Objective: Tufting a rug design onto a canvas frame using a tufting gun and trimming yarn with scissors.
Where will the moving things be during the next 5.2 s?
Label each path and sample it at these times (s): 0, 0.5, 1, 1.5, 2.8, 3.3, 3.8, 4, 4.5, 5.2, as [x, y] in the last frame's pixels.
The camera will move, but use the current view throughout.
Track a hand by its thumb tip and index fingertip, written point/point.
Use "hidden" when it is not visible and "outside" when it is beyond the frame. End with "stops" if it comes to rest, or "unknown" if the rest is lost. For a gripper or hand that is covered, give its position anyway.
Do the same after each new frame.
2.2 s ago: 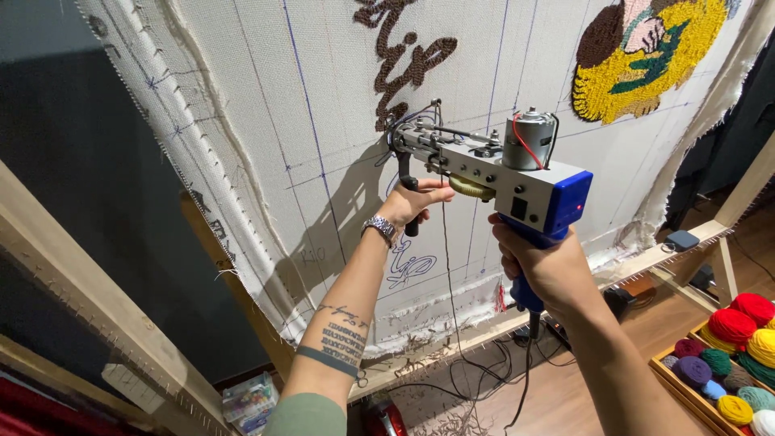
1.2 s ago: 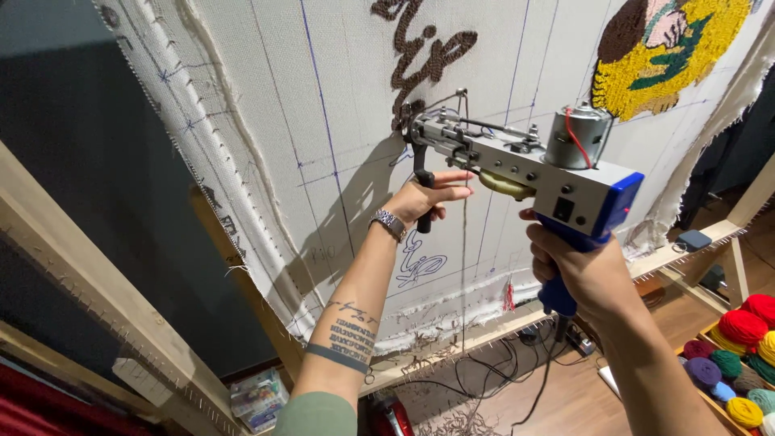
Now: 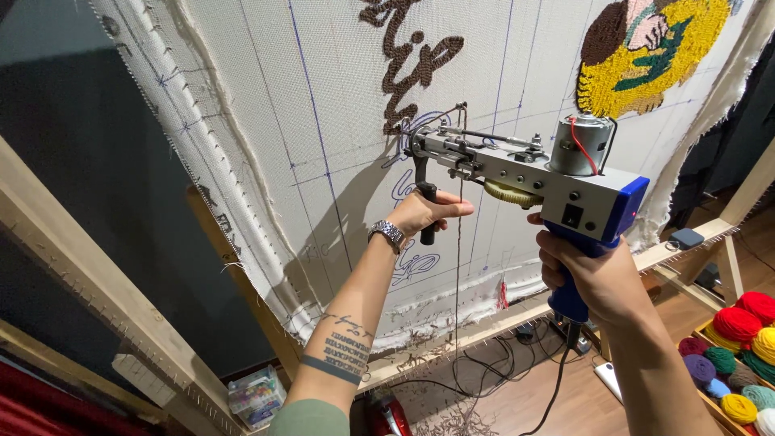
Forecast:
blue and silver tufting gun: [551, 184] [529, 179] [498, 172] [507, 172] [590, 207] [604, 208] [598, 209] [596, 208] [589, 210] [575, 198]
left hand: [471, 209]/[468, 207] [462, 197]/[457, 191] [446, 180]/[442, 173] [449, 178]/[445, 168] [411, 152]/[403, 132] [402, 143]/[402, 140] [405, 134]/[401, 133] [410, 154]/[403, 151] [404, 136]/[398, 125] [466, 210]/[464, 192]
right hand: [537, 237]/[531, 219] [512, 228]/[508, 216] [480, 212]/[482, 217] [488, 214]/[486, 213] [581, 257]/[568, 234] [589, 258]/[578, 235] [586, 259]/[576, 235] [586, 258]/[574, 234] [582, 260]/[569, 236] [574, 246]/[554, 225]

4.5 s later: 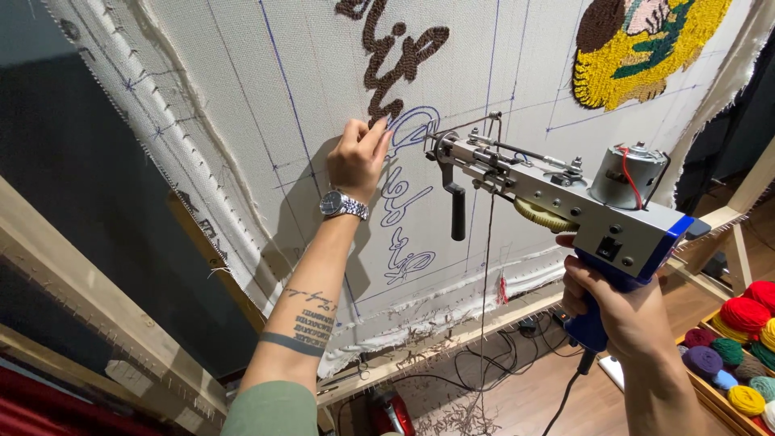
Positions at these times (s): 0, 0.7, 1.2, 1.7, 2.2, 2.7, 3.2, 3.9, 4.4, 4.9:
blue and silver tufting gun: [579, 212] [566, 198] [560, 188] [547, 178] [526, 176] [499, 173] [496, 162] [540, 178] [581, 181] [590, 188]
left hand: [389, 134]/[382, 122] [454, 210]/[453, 191] [471, 205]/[468, 206] [463, 206]/[457, 210] [460, 201]/[453, 195] [445, 186]/[439, 177] [442, 178]/[435, 169] [457, 195]/[462, 193] [472, 199]/[466, 202] [473, 197]/[474, 194]
right hand: [572, 266]/[559, 239] [562, 252]/[542, 228] [554, 245]/[539, 220] [537, 233]/[524, 213] [505, 222]/[512, 222] [477, 216]/[482, 221] [474, 203]/[482, 215] [524, 228]/[514, 208] [561, 237]/[549, 213] [571, 245]/[551, 217]

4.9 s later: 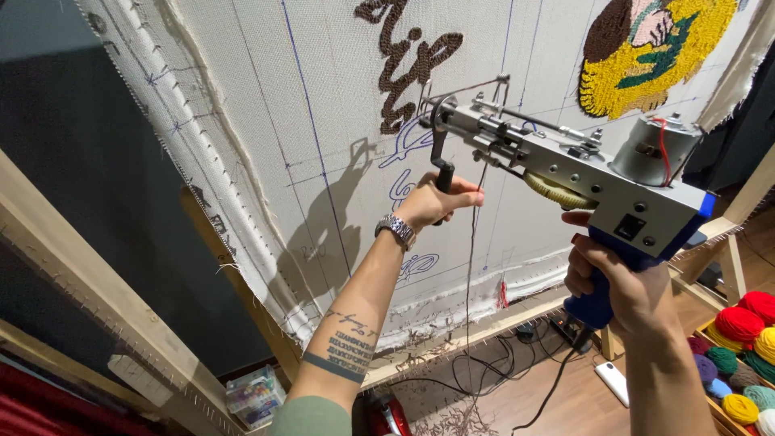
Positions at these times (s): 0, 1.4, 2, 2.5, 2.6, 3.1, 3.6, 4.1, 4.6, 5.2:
blue and silver tufting gun: [599, 191] [388, 243] [396, 243] [400, 248] [402, 248] [405, 249] [420, 237] [520, 197] [579, 173] [569, 171]
left hand: [482, 199]/[483, 196] [318, 273]/[333, 274] [325, 274]/[340, 273] [327, 275]/[343, 281] [329, 275]/[346, 279] [332, 277]/[350, 280] [341, 262]/[359, 262] [424, 218]/[427, 214] [471, 184]/[476, 185] [468, 179]/[472, 185]
right hand: [581, 246]/[561, 218] [396, 130]/[393, 130] [404, 141]/[404, 143] [410, 138]/[409, 135] [404, 130]/[405, 126] [427, 119]/[430, 119] [475, 184]/[440, 192] [535, 235]/[535, 240] [576, 219]/[565, 213] [563, 215]/[555, 208]

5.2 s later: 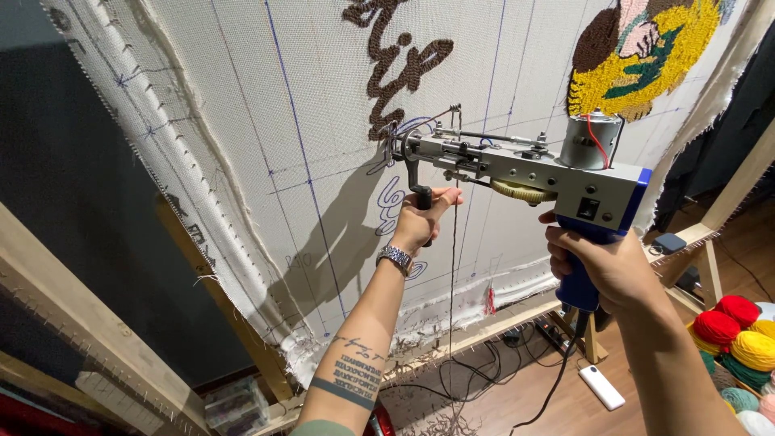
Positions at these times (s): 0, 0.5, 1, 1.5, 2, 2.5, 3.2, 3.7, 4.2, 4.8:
blue and silver tufting gun: [557, 184] [519, 180] [491, 184] [489, 192] [485, 190] [487, 186] [488, 188] [488, 189] [489, 185] [522, 192]
left hand: [455, 190]/[459, 196] [439, 178]/[445, 186] [425, 171]/[429, 182] [417, 179]/[419, 189] [403, 178]/[405, 190] [405, 174]/[408, 186] [409, 173]/[414, 186] [411, 173]/[411, 184] [413, 170]/[414, 179] [436, 186]/[442, 177]
right hand: [551, 230]/[543, 222] [502, 231]/[509, 229] [464, 226]/[477, 239] [458, 226]/[467, 246] [454, 221]/[446, 235] [457, 218]/[444, 225] [458, 222]/[448, 224] [454, 219]/[450, 229] [458, 219]/[454, 228] [490, 235]/[498, 249]

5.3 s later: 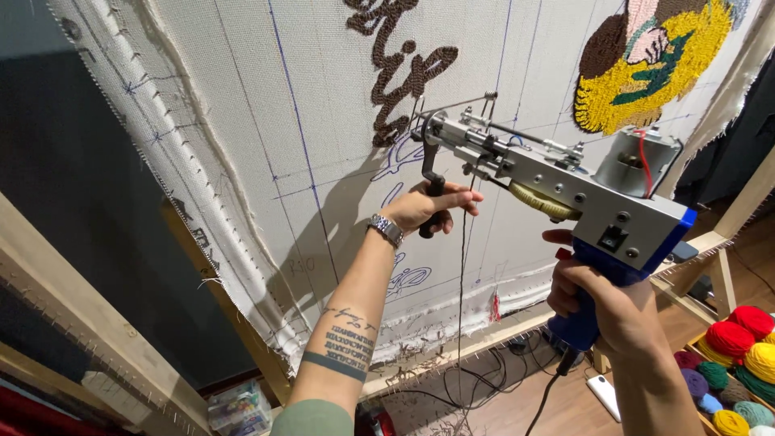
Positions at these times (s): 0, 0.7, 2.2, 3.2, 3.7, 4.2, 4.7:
blue and silver tufting gun: [587, 201] [613, 206] [586, 240] [552, 221] [542, 215] [503, 208] [488, 201]
left hand: [470, 198]/[480, 201] [482, 183]/[491, 186] [400, 127]/[398, 127] [464, 216]/[458, 212] [463, 217]/[456, 212] [446, 199]/[441, 197] [425, 189]/[422, 192]
right hand: [565, 265]/[543, 237] [581, 272]/[560, 236] [565, 297]/[547, 265] [533, 283]/[533, 292] [521, 279]/[523, 281] [489, 259]/[488, 257] [460, 254]/[457, 245]

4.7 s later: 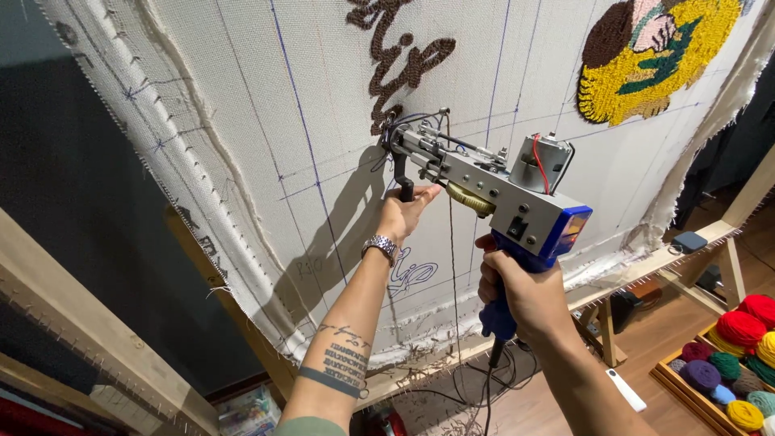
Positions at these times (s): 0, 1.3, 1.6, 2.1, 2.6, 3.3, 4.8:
blue and silver tufting gun: [506, 200] [564, 200] [598, 210] [629, 220] [636, 230] [575, 217] [515, 201]
left hand: [437, 189]/[433, 192] [463, 197]/[471, 187] [483, 207]/[493, 206] [497, 200]/[505, 191] [439, 166]/[446, 165] [478, 215]/[477, 211] [451, 193]/[442, 191]
right hand: [483, 257]/[479, 248] [543, 267]/[531, 247] [581, 279]/[556, 249] [608, 287]/[578, 249] [613, 295]/[587, 256] [566, 285]/[546, 254] [497, 263]/[491, 251]

